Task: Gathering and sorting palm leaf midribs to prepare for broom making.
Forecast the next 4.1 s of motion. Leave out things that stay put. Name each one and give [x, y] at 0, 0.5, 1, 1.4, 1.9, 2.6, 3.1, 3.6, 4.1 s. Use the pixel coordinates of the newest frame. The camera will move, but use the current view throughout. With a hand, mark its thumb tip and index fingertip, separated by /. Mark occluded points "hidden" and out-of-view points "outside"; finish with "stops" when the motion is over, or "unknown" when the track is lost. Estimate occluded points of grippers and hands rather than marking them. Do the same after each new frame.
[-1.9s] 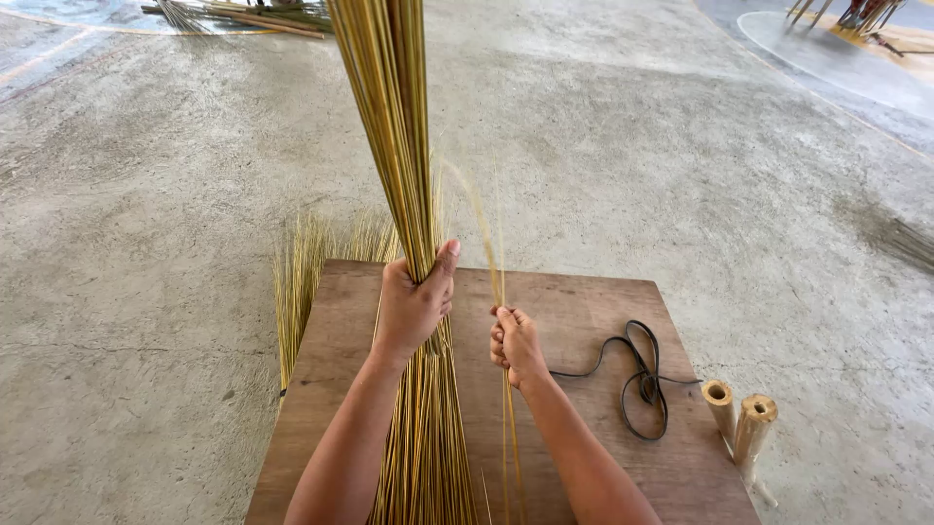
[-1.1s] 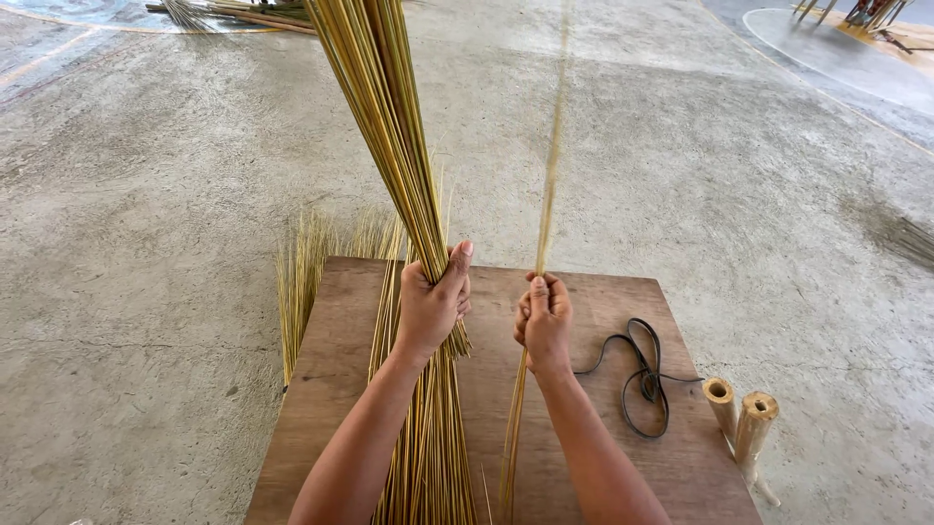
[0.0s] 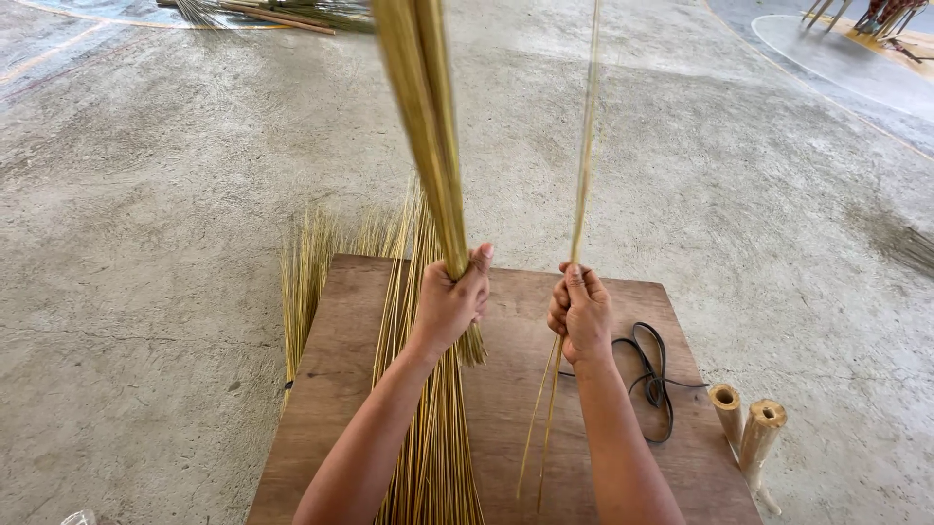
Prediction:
thick bundle of palm midribs: [433, 146] [547, 151] [618, 153] [640, 158] [613, 162] [610, 159] [624, 164] [654, 165] [495, 150]
thin bunch of palm midribs: [576, 241] [692, 152] hidden hidden hidden hidden hidden hidden hidden
left hand: [487, 253]/[486, 292] [559, 312]/[574, 319] [588, 354]/[574, 356] [581, 341]/[566, 343] [575, 334]/[541, 252] [556, 296]/[558, 312] [562, 309]/[550, 328] [569, 319]/[543, 347] [516, 275]/[507, 311]
right hand: [574, 268]/[561, 271] [612, 223]/[597, 272] [551, 274]/[531, 241] [553, 236]/[552, 258] [519, 298]/[525, 301] [486, 343]/[499, 329] [491, 344]/[501, 321] [485, 340]/[497, 326] [485, 348]/[485, 350]

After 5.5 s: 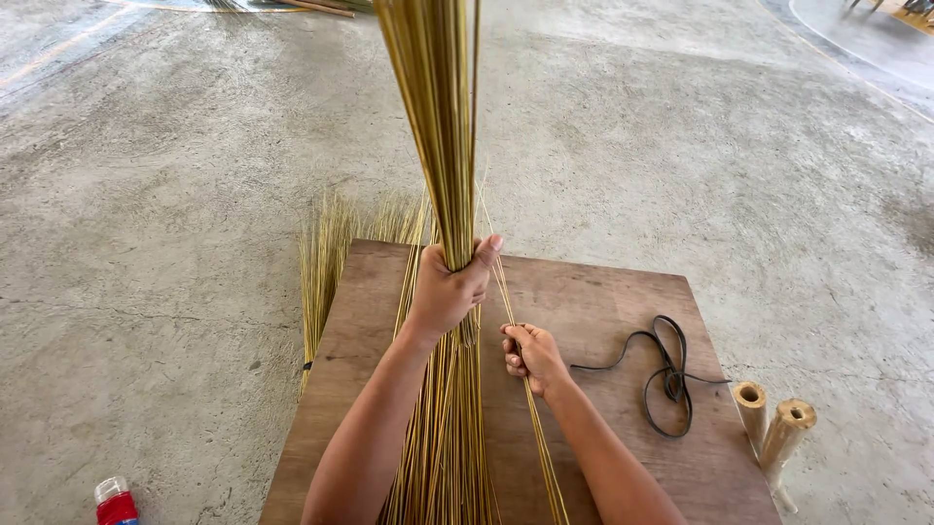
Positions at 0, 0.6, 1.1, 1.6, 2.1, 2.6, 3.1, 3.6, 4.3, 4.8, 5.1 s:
thick bundle of palm midribs: [447, 146] [453, 144] [456, 141] [457, 140] [475, 141] [466, 147] [465, 150] [462, 151] [466, 149] [468, 148] [489, 147]
thin bunch of palm midribs: [522, 372] [500, 388] [516, 366] [524, 343] [535, 342] [534, 336] [524, 382] [524, 370] [527, 348] [527, 342] [548, 331]
left hand: [492, 243]/[481, 288] [496, 244]/[485, 285] [500, 243]/[488, 282] [501, 241]/[487, 283] [509, 248]/[493, 289] [504, 248]/[491, 287] [502, 247]/[490, 285] [502, 245]/[487, 285] [502, 243]/[488, 282] [504, 243]/[486, 281] [508, 246]/[501, 282]
right hand: [509, 328]/[504, 331] [474, 363]/[489, 372] [503, 333]/[499, 334] [520, 318]/[511, 317] [535, 311]/[523, 310] [531, 311]/[526, 303] [489, 343]/[494, 351] [503, 332]/[501, 343] [523, 322]/[518, 324] [527, 322]/[522, 319] [549, 305]/[539, 313]

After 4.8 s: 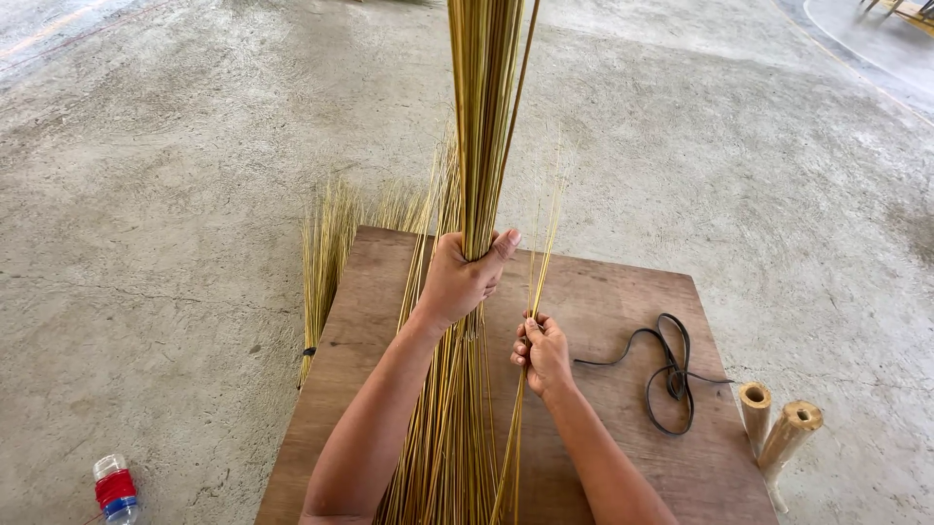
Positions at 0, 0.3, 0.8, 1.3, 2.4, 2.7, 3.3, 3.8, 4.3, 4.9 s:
thick bundle of palm midribs: [482, 140] [503, 140] [560, 139] [684, 129] [631, 142] [621, 137] [641, 143] [602, 139] [555, 134] [571, 138]
thin bunch of palm midribs: [530, 338] [552, 328] [716, 130] hidden hidden hidden hidden hidden hidden hidden
left hand: [514, 237]/[494, 275] [518, 241]/[508, 277] [577, 277]/[581, 281] [610, 280]/[589, 262] [601, 300]/[595, 295] [598, 269]/[592, 267] [589, 299]/[573, 306] [572, 277]/[567, 290] [560, 256]/[549, 287] [564, 260]/[553, 284]
right hand: [530, 318]/[525, 315] [554, 302]/[543, 310] [633, 212]/[601, 240] [595, 169]/[598, 192] [538, 295]/[540, 293] [528, 312]/[538, 300] [520, 314]/[533, 301] [507, 340]/[508, 321] [480, 366]/[496, 382] [487, 351]/[491, 365]

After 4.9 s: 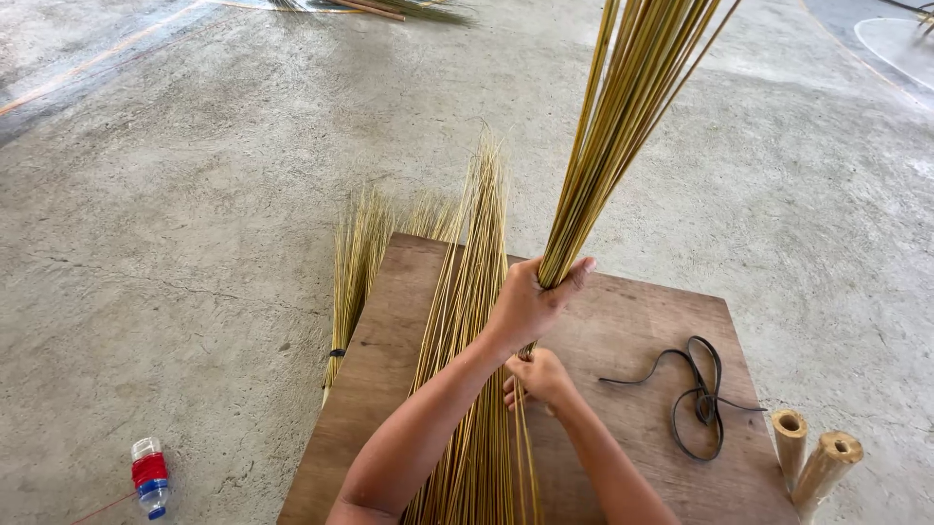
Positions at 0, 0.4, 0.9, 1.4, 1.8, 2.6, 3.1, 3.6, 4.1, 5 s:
thick bundle of palm midribs: [600, 153] [528, 151] [511, 156] [514, 154] [515, 149] [532, 126] [529, 142] [606, 141] [668, 142] [699, 157]
thin bunch of palm midribs: [520, 408] [553, 397] [550, 391] [547, 390] [550, 387] [544, 385] [574, 374] [698, 223] [730, 159] hidden
left hand: [588, 272]/[576, 296] [556, 246]/[545, 285] [545, 239]/[537, 274] [546, 241]/[533, 281] [545, 240]/[533, 278] [550, 240]/[541, 276] [552, 238]/[541, 274] [591, 274]/[596, 287] [627, 310]/[617, 276] [593, 330]/[592, 310]
right hand: [506, 360]/[509, 374] [529, 339]/[529, 341] [542, 335]/[536, 341] [546, 334]/[536, 344] [540, 337]/[535, 348] [516, 351]/[527, 370] [569, 331]/[562, 337] [671, 259]/[646, 281] [603, 246]/[608, 224] [572, 254]/[575, 274]

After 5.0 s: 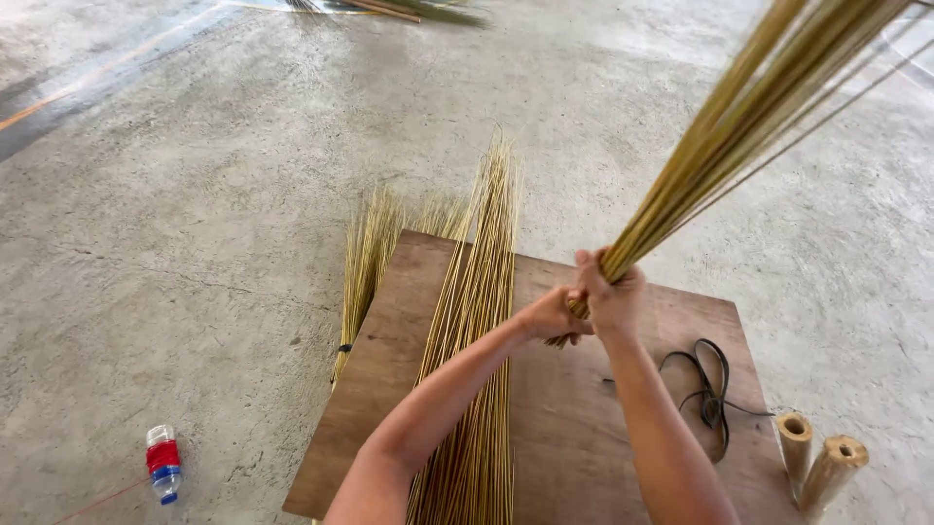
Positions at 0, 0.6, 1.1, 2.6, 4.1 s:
thick bundle of palm midribs: [708, 160] [718, 151] [734, 160] [527, 150] [512, 159]
left hand: [598, 330]/[598, 311] [622, 302]/[610, 297] [622, 303]/[609, 307] [558, 250]/[543, 287] [551, 241]/[532, 282]
right hand: [579, 254]/[581, 274] [552, 314]/[555, 302] [567, 307]/[572, 293] [530, 364]/[530, 366] [562, 335]/[552, 343]

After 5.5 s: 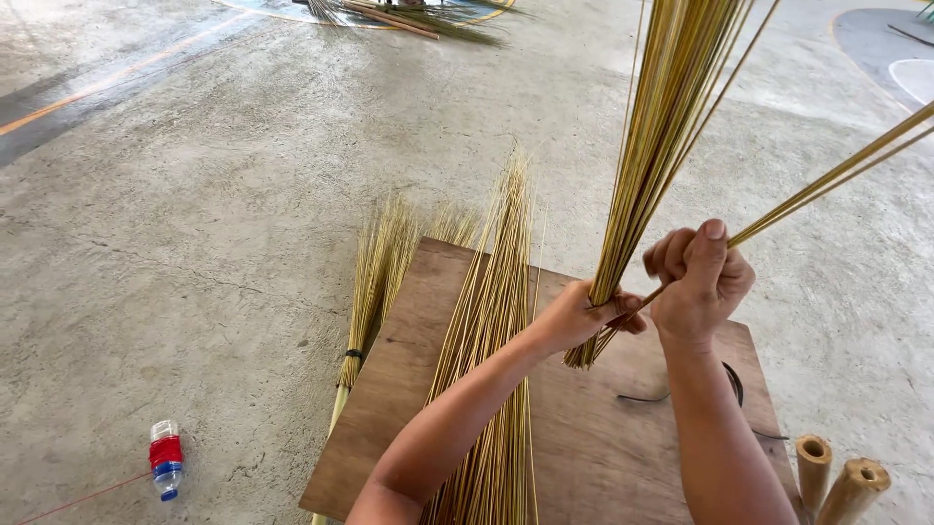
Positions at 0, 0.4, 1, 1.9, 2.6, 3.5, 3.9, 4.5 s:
thick bundle of palm midribs: [649, 160] [681, 167] [734, 181] [724, 194] [698, 190] [629, 168] [616, 168] [566, 165]
left hand: [637, 302]/[638, 313] [647, 329]/[630, 306] [624, 346]/[616, 345] [637, 335]/[624, 332] [625, 324]/[609, 338] [609, 287]/[596, 317] [605, 287]/[587, 319] [580, 267]/[562, 300]
right hand: [712, 231]/[694, 279] [616, 237]/[633, 221] [614, 270]/[620, 278] [556, 337]/[563, 319] [543, 342]/[557, 325] [529, 360]/[544, 367] [508, 382]/[522, 394] [540, 372]/[535, 368]

